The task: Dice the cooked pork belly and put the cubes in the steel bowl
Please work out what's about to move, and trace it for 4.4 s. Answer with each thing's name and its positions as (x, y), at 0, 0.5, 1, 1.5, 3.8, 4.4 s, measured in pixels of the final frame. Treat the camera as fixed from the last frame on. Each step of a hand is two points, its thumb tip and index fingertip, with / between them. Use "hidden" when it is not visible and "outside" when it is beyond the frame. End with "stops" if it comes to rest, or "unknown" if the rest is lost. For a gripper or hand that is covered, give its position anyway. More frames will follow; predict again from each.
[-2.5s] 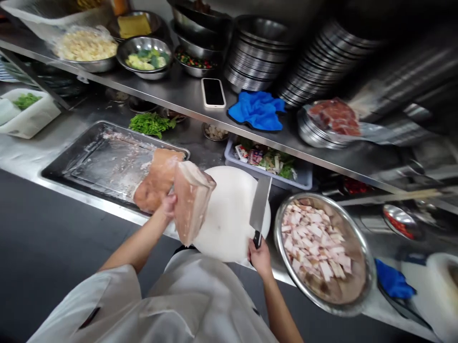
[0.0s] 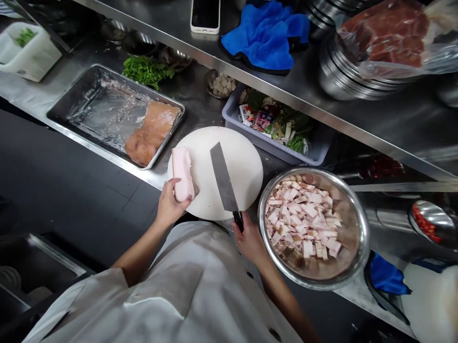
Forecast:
steel cleaver with black handle: (225, 181) (226, 187) (241, 192) (233, 190) (262, 187) (254, 204)
block of cooked pork belly: (182, 173) (173, 178) (213, 169) hidden (203, 166) (199, 166)
left hand: (191, 195)/(182, 180) (173, 171)/(167, 161) (208, 155)/(215, 158) unknown
right hand: (233, 222)/(231, 218) (232, 222)/(231, 219) (244, 224)/(242, 223) (238, 227)/(237, 221) (261, 231)/(261, 226) (256, 245)/(255, 232)

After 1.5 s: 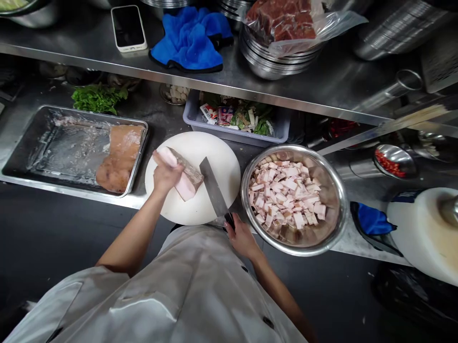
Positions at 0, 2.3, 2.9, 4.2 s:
steel cleaver with black handle: (214, 190) (238, 179) (237, 197) (220, 188)
small pork belly offcut: hidden (212, 166) hidden (207, 185)
right hand: (226, 223)/(225, 218) (246, 220)/(247, 215) (247, 234)/(245, 223) (227, 224)/(229, 221)

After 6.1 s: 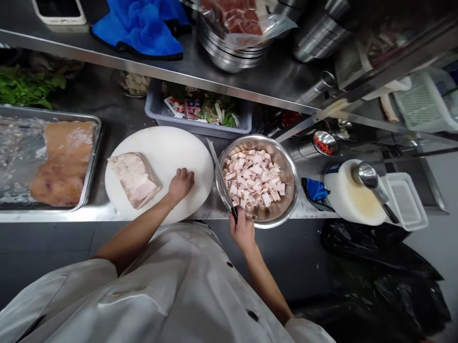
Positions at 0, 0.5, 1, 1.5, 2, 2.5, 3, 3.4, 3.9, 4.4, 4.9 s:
steel cleaver with black handle: (221, 179) (293, 207) (222, 181) (186, 185) (173, 174) (168, 163) (165, 156) (160, 149) (182, 174) (182, 174) (168, 157)
block of cooked pork belly: (135, 178) (135, 178) (145, 181) (166, 179) (166, 180) (167, 178) (162, 175) (157, 174) (166, 176) stops
left hand: (191, 179)/(191, 177) (215, 169)/(220, 154) (144, 192)/(152, 177) (167, 180)/(149, 171) (162, 167)/(164, 161) (164, 167)/(165, 160) stops
right hand: (231, 214)/(233, 207) (273, 234)/(271, 234) (229, 217)/(228, 213) (201, 215)/(199, 208) (189, 214)/(190, 209) (180, 199)/(183, 195) (180, 183)/(185, 182) (175, 174)/(183, 173) (195, 197)/(198, 195) (195, 197)/(201, 196) (186, 183)/(187, 179)

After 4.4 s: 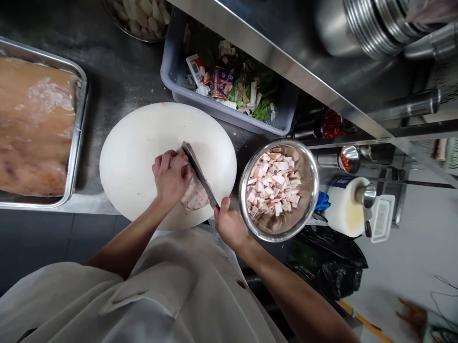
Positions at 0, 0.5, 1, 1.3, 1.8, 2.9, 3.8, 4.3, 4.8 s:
steel cleaver with black handle: (200, 175) (191, 157) (199, 175) (198, 185) (201, 190) (193, 180) (167, 153) (170, 149) (158, 147)
block of cooked pork belly: (192, 186) (198, 191) (203, 191) (203, 199) (199, 198) (193, 205) (161, 184) (150, 167) (165, 182)
left hand: (186, 168)/(187, 160) (186, 166)/(186, 157) (185, 165)/(183, 153) (184, 172)/(178, 160) (177, 169)/(172, 156) (169, 174)/(175, 169) (170, 171)/(173, 167) (174, 173)/(174, 168) (180, 176)/(173, 169)
right hand: (215, 209)/(221, 206) (212, 197)/(211, 188) (220, 213)/(216, 206) (223, 228)/(217, 220) (230, 233)/(222, 222) (223, 226)/(215, 213) (201, 192)/(197, 183) (193, 186)/(197, 182) (186, 187)/(185, 179)

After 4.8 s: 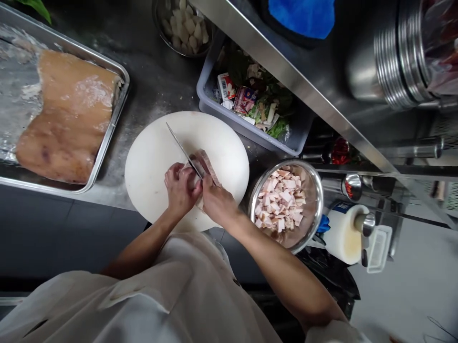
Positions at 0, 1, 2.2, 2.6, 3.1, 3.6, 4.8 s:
steel cleaver with black handle: (184, 151) (200, 181) (217, 209) (226, 186) (229, 203) (222, 210) (228, 204)
block of cooked pork belly: (196, 186) (200, 188) (194, 194) (197, 188) (177, 176) (196, 198) (188, 193)
pork belly strip: (208, 167) (208, 167) (208, 167) (224, 158) (231, 159) stops
pork belly strip: hidden (201, 175) (201, 175) (210, 155) (216, 158) stops
left hand: (198, 181)/(193, 173) (197, 179)/(190, 171) (185, 184)/(182, 174) (181, 198)/(187, 177) (180, 191)/(165, 175) (187, 201)/(178, 188) (179, 206)/(169, 178)
right hand: (204, 192)/(203, 184) (225, 214)/(221, 208) (247, 261)/(238, 246) (241, 212)/(239, 203) (241, 236)/(239, 225) (234, 249)/(231, 232) (235, 239)/(230, 232)

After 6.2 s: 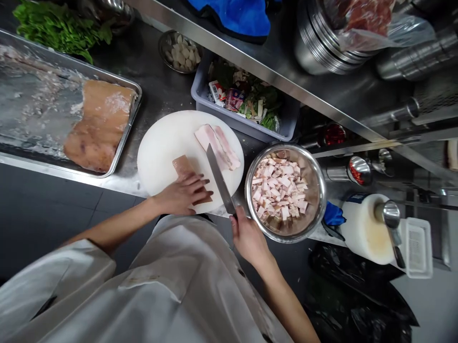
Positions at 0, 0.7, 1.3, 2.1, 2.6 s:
steel cleaver with black handle: (220, 181) (217, 187) (200, 178) (207, 152) (243, 203)
block of cooked pork belly: (191, 181) (194, 173) (197, 182) (200, 168) (179, 145)
left hand: (197, 197)/(208, 189) (183, 163)/(191, 148) (184, 169)/(187, 165) (187, 159)/(189, 151) (171, 154)/(171, 141)
right hand: (233, 218)/(232, 213) (228, 218)/(226, 214) (223, 218)/(223, 214) (230, 184)/(230, 184) (248, 228)/(253, 231)

